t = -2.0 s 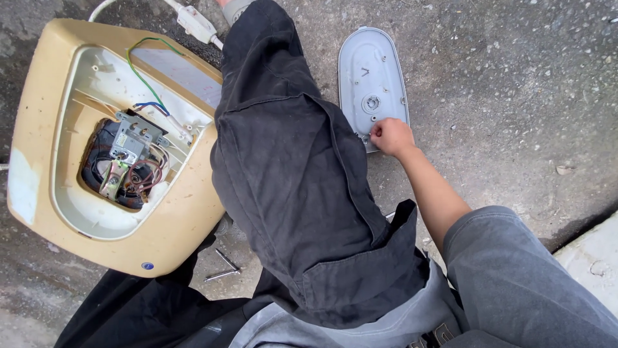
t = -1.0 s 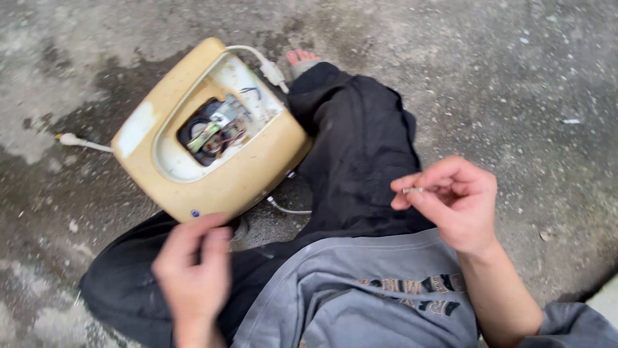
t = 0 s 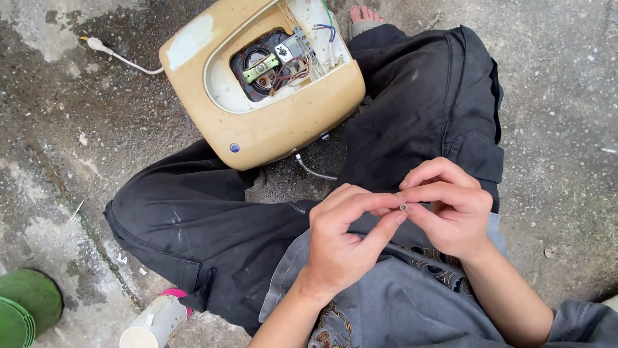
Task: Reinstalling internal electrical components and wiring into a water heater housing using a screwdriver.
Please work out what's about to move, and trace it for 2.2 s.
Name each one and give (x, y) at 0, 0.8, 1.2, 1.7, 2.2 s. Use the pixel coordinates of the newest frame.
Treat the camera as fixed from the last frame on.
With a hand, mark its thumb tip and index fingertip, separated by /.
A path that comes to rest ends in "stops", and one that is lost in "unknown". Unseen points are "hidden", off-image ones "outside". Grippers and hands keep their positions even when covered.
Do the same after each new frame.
small metal screw: (403, 207) (328, 156) (296, 78) (294, 77) (291, 79)
left hand: (401, 217)/(398, 202) (318, 182)/(319, 162) (225, 169)/(230, 165) (229, 171)/(234, 169) (236, 171)/(242, 171)
right hand: (403, 209)/(403, 200) (342, 152)/(333, 150) (304, 75)/(301, 75) (298, 72)/(300, 74) (296, 80)/(293, 79)

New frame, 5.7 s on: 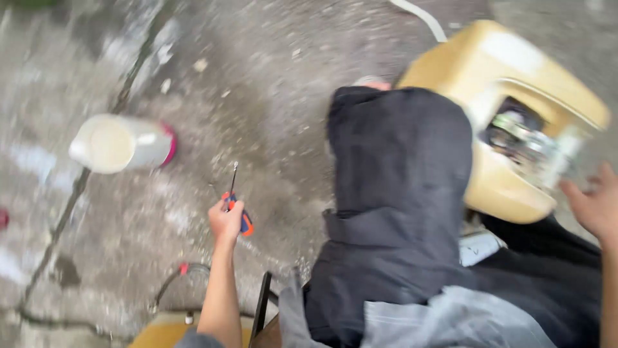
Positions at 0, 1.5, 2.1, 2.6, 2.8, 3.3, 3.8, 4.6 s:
orange and blue screwdriver handle: (239, 216) (605, 318) (608, 229) (610, 229) outside (509, 277) (560, 262) (576, 263)
metal screwdriver shaft: (234, 181) outside outside outside outside outside outside outside
silver wrench: hidden outside (493, 295) (495, 294) hidden hidden hidden hidden
left hand: (237, 205)/(237, 203) outside outside/(603, 221) outside/(611, 221) outside (572, 277)/(555, 271) (575, 288)/(547, 255) (590, 292)/(565, 253)
right hand: (566, 185)/(591, 176) outside (490, 283)/(486, 286) (523, 285)/(521, 282) outside outside outside outside

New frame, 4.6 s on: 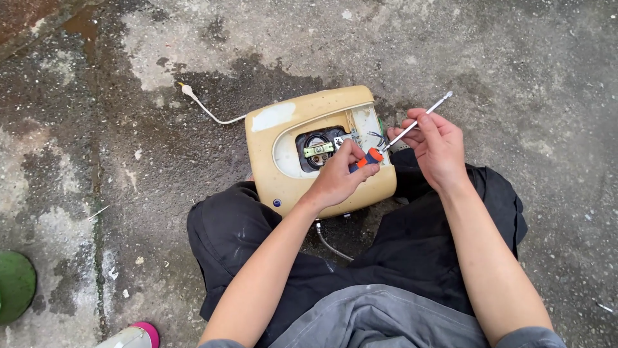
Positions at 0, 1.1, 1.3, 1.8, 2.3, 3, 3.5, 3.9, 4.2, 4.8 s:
orange and blue screwdriver handle: (365, 161) (368, 183) (363, 176) (318, 140) (318, 140) (327, 128) (327, 129) (353, 120) (364, 113) (371, 109)
metal screwdriver shaft: (416, 123) (405, 124) (403, 123) (344, 131) (343, 134) (342, 135) (344, 138) hidden hidden hidden
left hand: (377, 171)/(362, 161) (381, 160)/(375, 163) (377, 158)/(368, 158) (318, 146)/(318, 138) (317, 148)/(319, 133) (335, 136)/(332, 121) (337, 132)/(330, 120) (362, 112)/(351, 84) (376, 121)/(372, 108) (379, 109)/(386, 95)
right hand: (424, 116)/(411, 111) (402, 129)/(393, 125) (398, 125)/(394, 131) (389, 141)/(383, 135) (360, 151)/(359, 146) (355, 147)/(354, 144) (354, 146)/(353, 146) (352, 150)/(355, 151) (352, 153)/(356, 154) (362, 127)/(367, 120)

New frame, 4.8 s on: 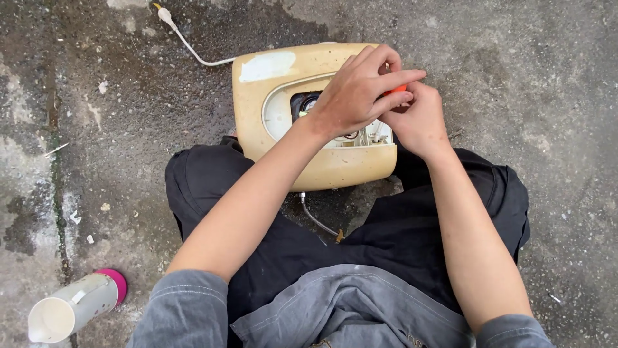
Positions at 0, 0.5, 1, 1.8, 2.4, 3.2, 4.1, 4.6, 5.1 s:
orange and blue screwdriver handle: (397, 92) (397, 93) (409, 94) (410, 97) (401, 92) (398, 91) (390, 89) (393, 91) (398, 89)
left hand: (410, 95)/(422, 78) (407, 105)/(411, 86) (412, 103)/(419, 83) (414, 113)/(421, 92) (404, 95)/(414, 82) (402, 101)/(409, 77) (403, 101)/(402, 75) (395, 100)/(413, 79) (385, 96)/(409, 74)
right hand: (381, 110)/(388, 102) (380, 108)/(387, 89) (398, 102)/(398, 84) (382, 106)/(400, 92) (381, 114)/(382, 75) (385, 110)/(384, 87) (380, 118)/(381, 91) (386, 116)/(382, 87) (398, 114)/(385, 84)

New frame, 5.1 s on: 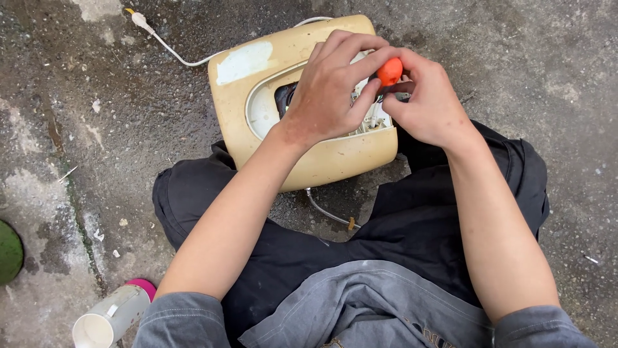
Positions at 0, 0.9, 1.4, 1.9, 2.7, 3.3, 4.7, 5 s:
orange and blue screwdriver handle: (388, 72) (382, 74) (375, 75) (382, 77) (385, 80) (387, 78) (372, 86) (366, 91)
left hand: (374, 83)/(397, 56) (372, 84)/(398, 55) (378, 92)/(389, 42) (388, 85)/(386, 68) (388, 94)/(391, 70) (385, 96)/(403, 37) (383, 101)/(400, 41) (388, 101)/(374, 81)
right hand: (392, 100)/(374, 68) (380, 101)/(369, 62) (377, 101)/(369, 58) (377, 107)/(363, 70) (376, 106)/(375, 76) (380, 105)/(374, 74) (380, 108)/(365, 83) (361, 111)/(373, 91)

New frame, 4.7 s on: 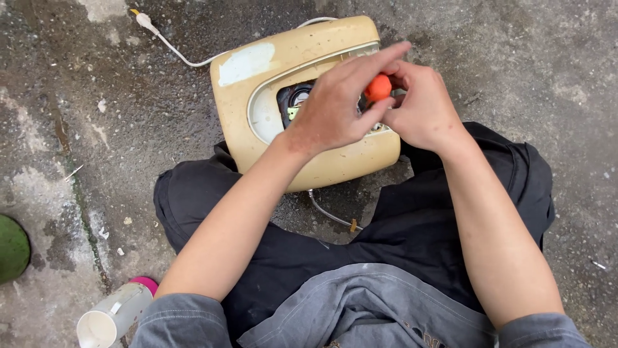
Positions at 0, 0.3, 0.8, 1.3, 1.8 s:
orange and blue screwdriver handle: (377, 89) (371, 94) (386, 86) (382, 98) (381, 77)
left hand: (387, 104)/(405, 45) (392, 104)/(378, 84) (392, 104)/(388, 70) (399, 109)/(391, 84) (404, 94)/(392, 79)
right hand: (384, 111)/(369, 86) (365, 114)/(377, 95) (381, 104)/(387, 93) (378, 113)/(377, 100) (588, 186)/(573, 173)

